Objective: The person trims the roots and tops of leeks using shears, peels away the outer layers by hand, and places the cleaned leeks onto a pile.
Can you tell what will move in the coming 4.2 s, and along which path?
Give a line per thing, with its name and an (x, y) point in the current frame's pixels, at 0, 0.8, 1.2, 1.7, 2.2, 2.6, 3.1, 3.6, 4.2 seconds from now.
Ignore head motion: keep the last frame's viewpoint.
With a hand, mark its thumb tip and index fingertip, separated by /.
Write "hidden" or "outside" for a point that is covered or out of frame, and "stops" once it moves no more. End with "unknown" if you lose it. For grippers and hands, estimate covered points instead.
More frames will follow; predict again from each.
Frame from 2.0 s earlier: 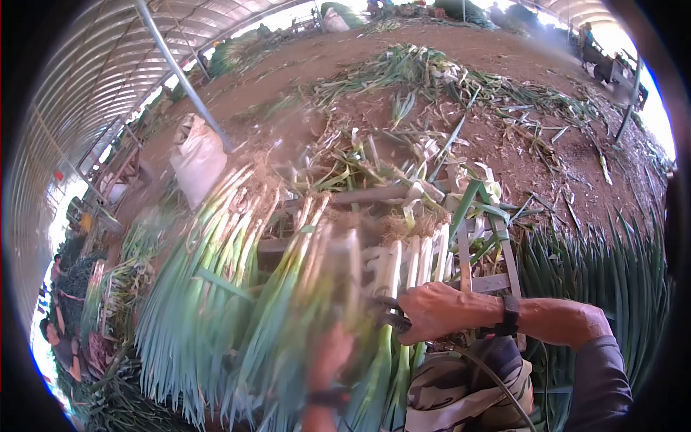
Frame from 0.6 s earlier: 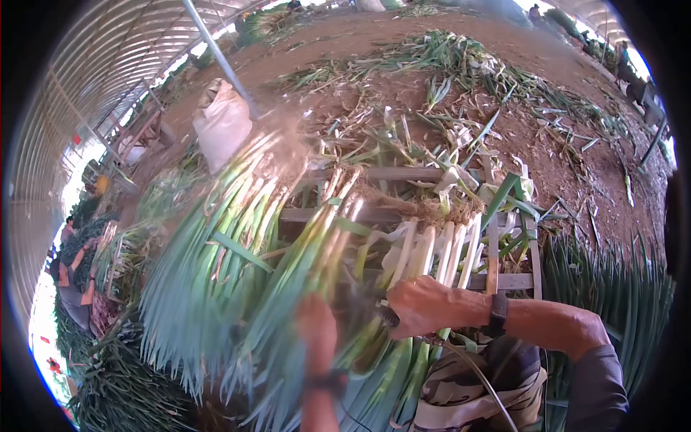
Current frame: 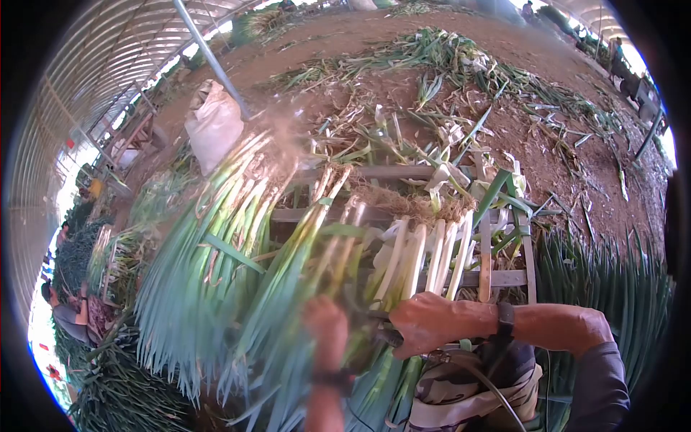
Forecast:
dark metal trimming tool with hose: (385, 329) (384, 303) (384, 290) (388, 267) (408, 306) (406, 283) (369, 337) (364, 310) (378, 269)
few leeks with loose skins: (327, 297) (330, 297) (332, 296) (331, 295) (332, 297) (338, 314) (319, 302) (319, 300) (323, 297)
left hand: (334, 310)/(323, 303) (340, 307)/(334, 300) (339, 306)/(332, 296) (340, 304)/(332, 296) (341, 304)/(330, 299) (351, 326)/(340, 319) (317, 311)/(305, 302) (319, 310)/(310, 294) (324, 304)/(313, 291)
right hand: (399, 353)/(415, 332) (396, 327)/(412, 313) (397, 309)/(404, 303) (401, 284)/(408, 279) (421, 328)/(434, 313) (419, 308)/(425, 293) (383, 363)/(380, 347) (378, 333)/(386, 319) (389, 288)/(399, 279)

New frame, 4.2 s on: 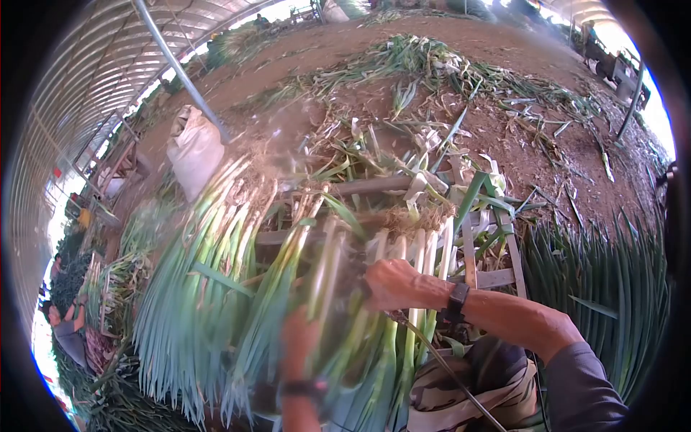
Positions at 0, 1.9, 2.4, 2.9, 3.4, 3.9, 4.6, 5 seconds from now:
dark metal trimming tool with hose: (360, 285) hidden hidden (513, 296) (517, 281) (509, 287) stops
bunch of peeled white leeks: (402, 307) hidden hidden (409, 293) (324, 355) hidden hidden hidden

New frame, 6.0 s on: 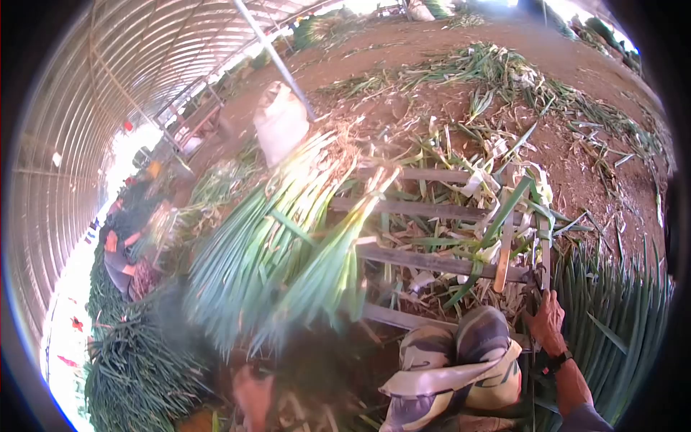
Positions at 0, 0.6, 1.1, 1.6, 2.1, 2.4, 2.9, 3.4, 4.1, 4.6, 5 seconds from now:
small bunch of unpeeled leeks: (335, 257) (344, 244) (373, 254) (419, 286) stops
pair of leeks with one curved stem: hidden hidden hidden (323, 199) (325, 203) (340, 228) (376, 252) (376, 252) (376, 252) (422, 247) (395, 257)
long leek with tan stem: hidden hidden hidden hidden hidden (315, 199) (306, 206) (348, 247) (384, 246) (382, 239) (382, 239)
left hand: (270, 382)/(244, 369) (345, 243)/(321, 226) (381, 252)/(367, 241) (357, 238)/(342, 230) (322, 220)/(316, 207) (340, 237)/(335, 227) (313, 214)/(300, 201) (354, 250)/(345, 253) (393, 254)/(385, 257) (424, 253)/(418, 231) (398, 274)/(392, 254)

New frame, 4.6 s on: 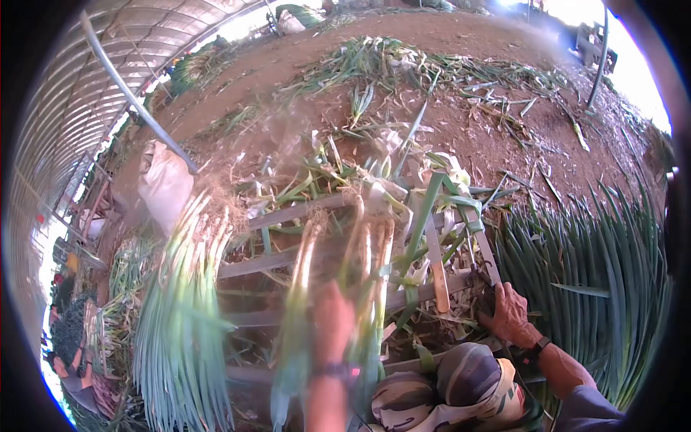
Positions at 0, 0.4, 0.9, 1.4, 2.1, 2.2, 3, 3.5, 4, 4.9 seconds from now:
dark metal trimming tool with hose: (487, 288) (487, 288) (487, 288) (489, 291) (434, 344) (430, 351) (405, 301) (397, 271) (395, 267) (425, 343)
small bunch of unpeeled leeks: (369, 319) (369, 319) (364, 315) (346, 319) (346, 317) (346, 315) (347, 309) (349, 307) (351, 305) (352, 318)
pair of leeks with one curved stem: (341, 292) (315, 320) (316, 318) hidden hidden hidden hidden hidden hidden hidden
left hand: (345, 301)/(328, 280) (326, 339)/(309, 320) (368, 331)/(356, 326) (364, 339)/(348, 325) (362, 331)/(356, 324) (357, 327)/(352, 320) (366, 328)/(359, 316) (383, 323)/(370, 320) (389, 319)/(374, 315) (370, 349)/(362, 340)
right hand: (483, 316)/(498, 288) (484, 316)/(499, 285) (487, 325)/(501, 287) (491, 330)/(498, 291) (458, 378)/(458, 351) (453, 379)/(458, 352) (421, 333)/(437, 310) (407, 301)/(415, 281) (406, 294)/(421, 278) (442, 380)/(444, 348)

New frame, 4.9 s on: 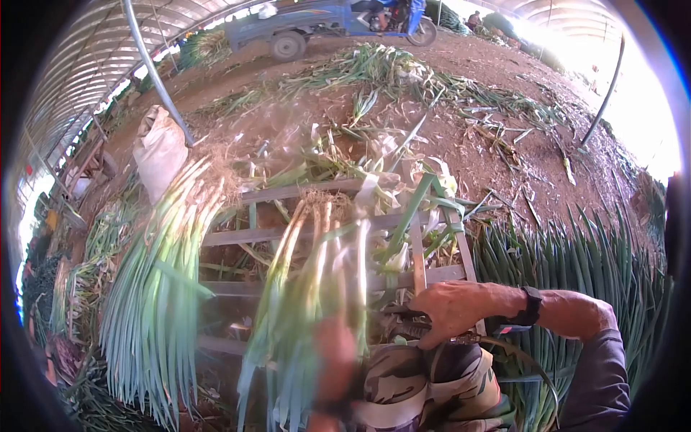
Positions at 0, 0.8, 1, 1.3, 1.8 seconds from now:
dark metal trimming tool with hose: (404, 321) (377, 297) (371, 282) (366, 267) (377, 316)
left hand: (348, 327)/(342, 316) (349, 321)/(337, 308) (347, 318)/(337, 307) (350, 314)/(339, 305) (333, 315)/(319, 302)
right hand: (424, 348)/(425, 321) (398, 322)/(407, 299) (388, 308)/(396, 285) (377, 288)/(385, 268) (393, 340)/(399, 314)

